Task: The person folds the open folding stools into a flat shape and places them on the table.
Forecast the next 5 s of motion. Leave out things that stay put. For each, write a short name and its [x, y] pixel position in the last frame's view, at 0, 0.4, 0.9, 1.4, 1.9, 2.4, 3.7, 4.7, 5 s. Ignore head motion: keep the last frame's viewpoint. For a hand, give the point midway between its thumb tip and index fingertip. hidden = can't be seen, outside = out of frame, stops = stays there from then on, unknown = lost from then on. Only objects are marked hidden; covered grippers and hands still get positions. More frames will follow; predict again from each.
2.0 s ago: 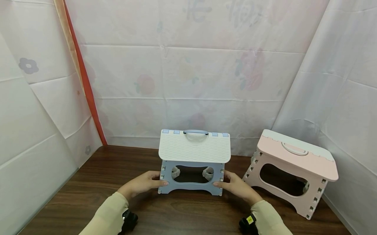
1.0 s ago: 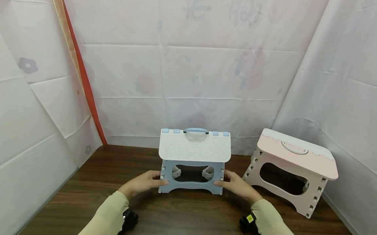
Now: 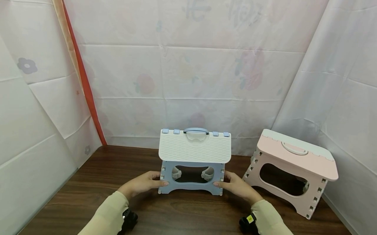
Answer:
left hand: [163, 182] [163, 183] [163, 183] [163, 183] [163, 184] [162, 181] [158, 166] [159, 162] [160, 163]
right hand: [210, 178] [210, 178] [209, 179] [209, 178] [210, 178] [212, 177] [220, 166] [218, 164] unknown

